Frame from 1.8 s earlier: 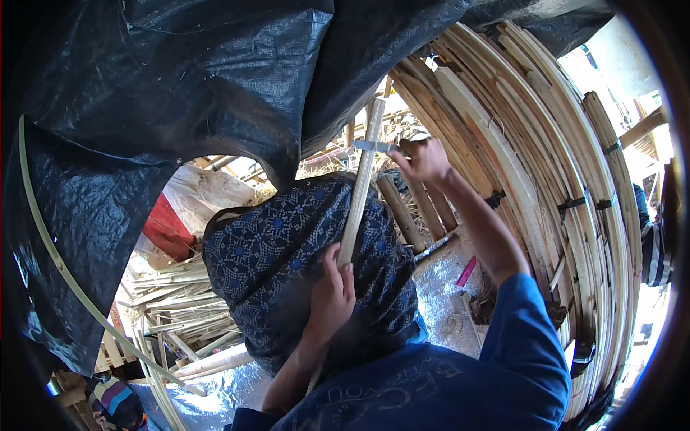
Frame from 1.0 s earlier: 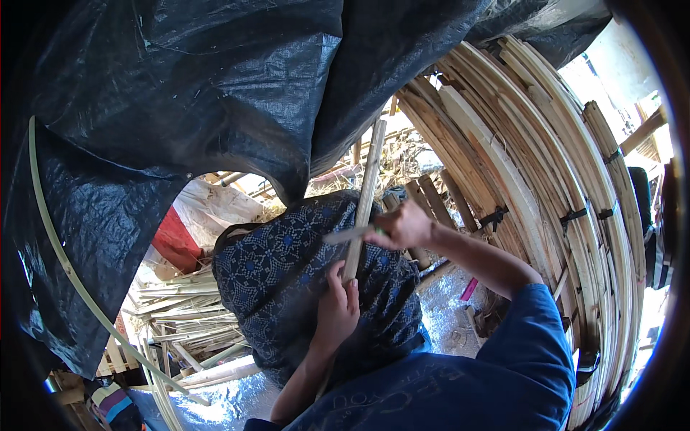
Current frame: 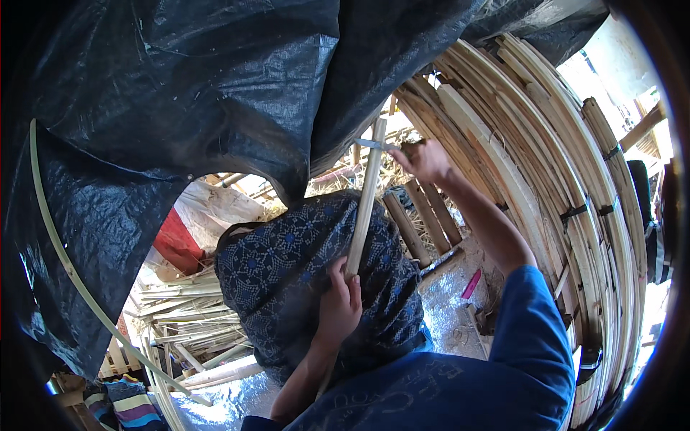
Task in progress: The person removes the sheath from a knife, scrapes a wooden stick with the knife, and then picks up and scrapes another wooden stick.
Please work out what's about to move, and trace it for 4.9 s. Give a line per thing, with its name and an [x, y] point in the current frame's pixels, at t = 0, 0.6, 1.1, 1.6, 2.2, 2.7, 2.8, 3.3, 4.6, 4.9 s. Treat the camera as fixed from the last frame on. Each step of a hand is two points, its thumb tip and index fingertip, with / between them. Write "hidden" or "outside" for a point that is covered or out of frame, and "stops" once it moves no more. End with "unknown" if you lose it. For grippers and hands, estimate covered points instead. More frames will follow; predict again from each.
long flat bamboo strip: [360, 232] [358, 237] [369, 236] [361, 235] [363, 235] [362, 249] [360, 251] [349, 286] [363, 254] [366, 246]
green knife handle: [405, 150] [405, 145] [428, 136] [403, 163] [417, 168] [410, 205] [410, 213] [424, 225] [425, 242] [411, 255]
steel knife blade: [373, 144] [376, 140] [393, 135] [376, 161] [391, 152] [385, 175] [383, 184] [405, 189] [414, 211] [385, 229]
left hand: [358, 279]/[347, 259] [356, 281]/[344, 261] [358, 279]/[346, 260] [357, 280]/[346, 261] [358, 280]/[347, 261] [359, 279]/[347, 262] [357, 284]/[343, 265] [279, 327]/[293, 314] [350, 310]/[345, 300] [358, 282]/[356, 276]
right hand: [388, 160]/[412, 178] [384, 155]/[408, 170] [394, 149]/[417, 159] [389, 148]/[409, 161] [407, 161]/[417, 183] [404, 208]/[402, 204] [403, 212]/[403, 212] [413, 222]/[411, 225] [428, 235]/[417, 252] [404, 258]/[410, 261]

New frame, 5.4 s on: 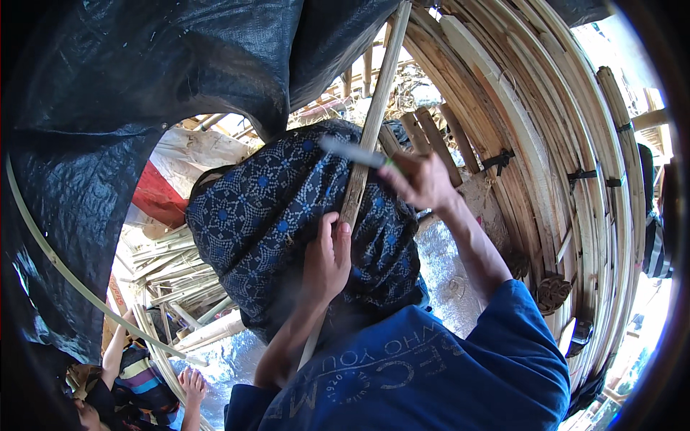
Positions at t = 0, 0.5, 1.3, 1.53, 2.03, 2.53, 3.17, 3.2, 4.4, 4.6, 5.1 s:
green knife handle: [392, 166] [394, 169] [396, 141] [392, 164] [390, 181] [388, 180] [383, 183] [387, 170] [409, 135] [393, 166] [384, 216]
steel knife blade: [351, 152] [351, 162] [364, 124] [351, 153] [348, 173] [348, 165] [339, 175] [345, 156] [373, 116] [350, 150] [339, 219]
left hand: [347, 226]/[341, 218] [346, 224]/[340, 218] [342, 223]/[340, 219] [342, 223]/[340, 219] [342, 223]/[341, 222] [342, 221]/[341, 219] [334, 223]/[345, 225] [335, 223]/[345, 225] [337, 221]/[346, 223] [336, 233]/[345, 235] [330, 275]/[336, 271]
right hand: [381, 178]/[399, 185] [383, 175]/[399, 180] [389, 157]/[397, 163] [380, 171]/[397, 172] [380, 186]/[389, 183] [374, 183]/[391, 187] [372, 180]/[388, 184] [378, 167]/[391, 175] [389, 154]/[392, 146] [388, 156]/[403, 170] [382, 204]/[388, 202]

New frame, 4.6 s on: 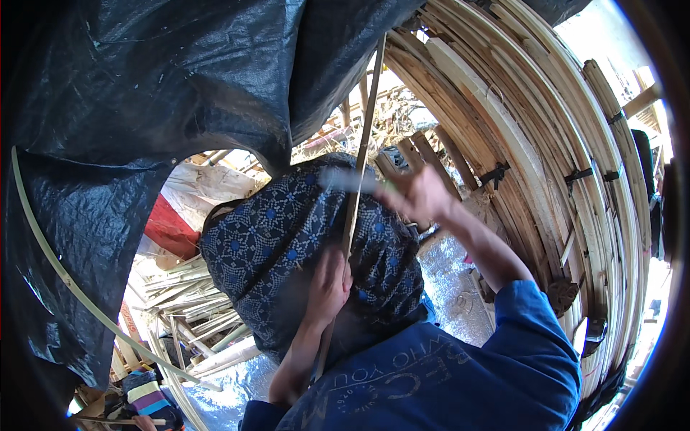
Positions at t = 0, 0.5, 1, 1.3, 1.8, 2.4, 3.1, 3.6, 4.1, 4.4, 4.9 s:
long flat bamboo strip: [354, 207] [357, 210] [354, 213] [356, 210] [359, 204] [359, 205] [359, 202] [364, 223] [363, 235] [361, 233] [378, 238]
green knife handle: [389, 192] [384, 240] [400, 160] [408, 148] [395, 177] [415, 138] [418, 110] [418, 149] [407, 196] [405, 190] [455, 146]
steel knife blade: [348, 181] [342, 245] [364, 147] [373, 133] [359, 174] [381, 125] hidden hidden [370, 189] [368, 183] hidden
left hand: [340, 258]/[349, 260] [338, 298]/[343, 295] [338, 293]/[347, 296] [336, 292]/[346, 296] [337, 293]/[348, 297] [334, 291]/[346, 297] [332, 293]/[343, 301] [330, 335]/[332, 331] [325, 356]/[319, 348] [328, 354]/[323, 349] [332, 345]/[332, 343]
right hand: [383, 184]/[400, 195] [380, 228]/[387, 226] [387, 177]/[392, 183] [389, 161]/[393, 167] [396, 174]/[398, 174] [406, 143]/[416, 154] [399, 115]/[418, 131] [414, 147]/[426, 157] [414, 170]/[408, 163] [415, 171]/[414, 168] [456, 146]/[453, 164]

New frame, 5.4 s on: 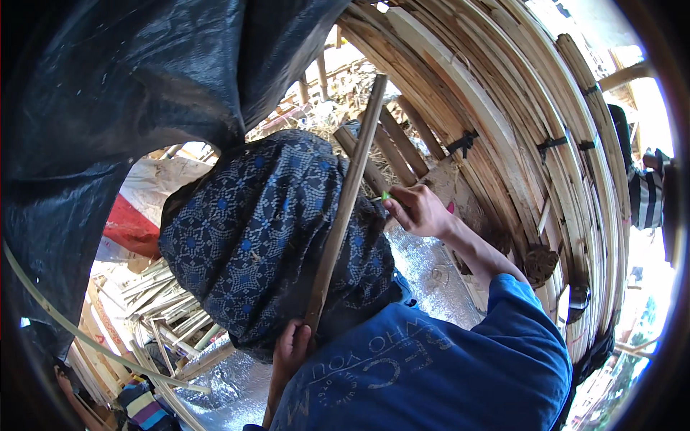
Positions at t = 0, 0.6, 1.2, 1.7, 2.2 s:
long flat bamboo strip: [345, 210] [299, 199] [294, 173] [300, 163] [273, 133]
green knife handle: [388, 197] [417, 196] [511, 126] [497, 97] [504, 103]
left hand: [307, 327]/[310, 330] [276, 298]/[275, 295] [287, 258]/[269, 242] [302, 220]/[277, 198] [281, 147]/[270, 129]
right hand: [387, 202]/[399, 209] [418, 195]/[411, 201] [496, 122]/[495, 130] [489, 107]/[503, 95] [497, 109]/[505, 99]

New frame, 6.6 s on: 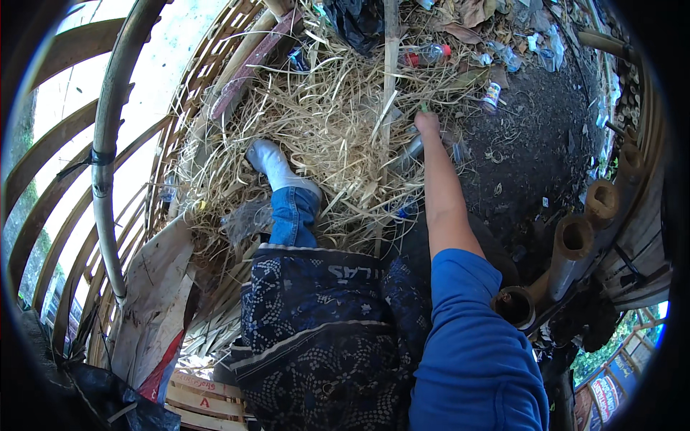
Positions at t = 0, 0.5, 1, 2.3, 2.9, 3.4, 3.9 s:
green knife handle: [425, 108] [436, 98] [386, 127] [612, 350] [600, 360] [590, 386] [625, 272]
steel knife blade: hidden [446, 73] [366, 61] [618, 364] [597, 386] [589, 413] hidden
right hand: [417, 112]/[422, 115] [427, 91]/[429, 88] [383, 113]/[375, 97] [598, 366]/[604, 357] [583, 383]/[586, 374] [570, 406]/[573, 399] [621, 291]/[627, 253]

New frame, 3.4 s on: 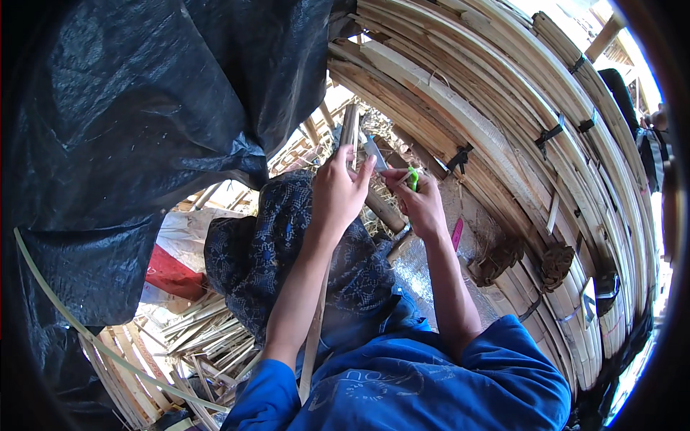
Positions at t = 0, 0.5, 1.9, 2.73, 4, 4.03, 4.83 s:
long flat bamboo strip: [327, 259] [320, 243] stops
green knife handle: [413, 179] [394, 146] [365, 232] [368, 232] [377, 232] [377, 233] [369, 240]
steel knife blade: [374, 153] [319, 142] hidden [313, 241] [358, 236] [358, 238] [341, 245]
left hand: [370, 156]/[357, 150] [316, 131]/[317, 134] [297, 209]/[301, 202] [326, 242]/[324, 228] [356, 243]/[358, 245] [357, 243]/[358, 245] [335, 244]/[335, 252]
right hand: [389, 181]/[384, 176] [386, 147]/[380, 140] [368, 219]/[347, 222] [370, 230]/[363, 220] [373, 237]/[368, 225] [373, 237]/[369, 225] [358, 244]/[358, 234]

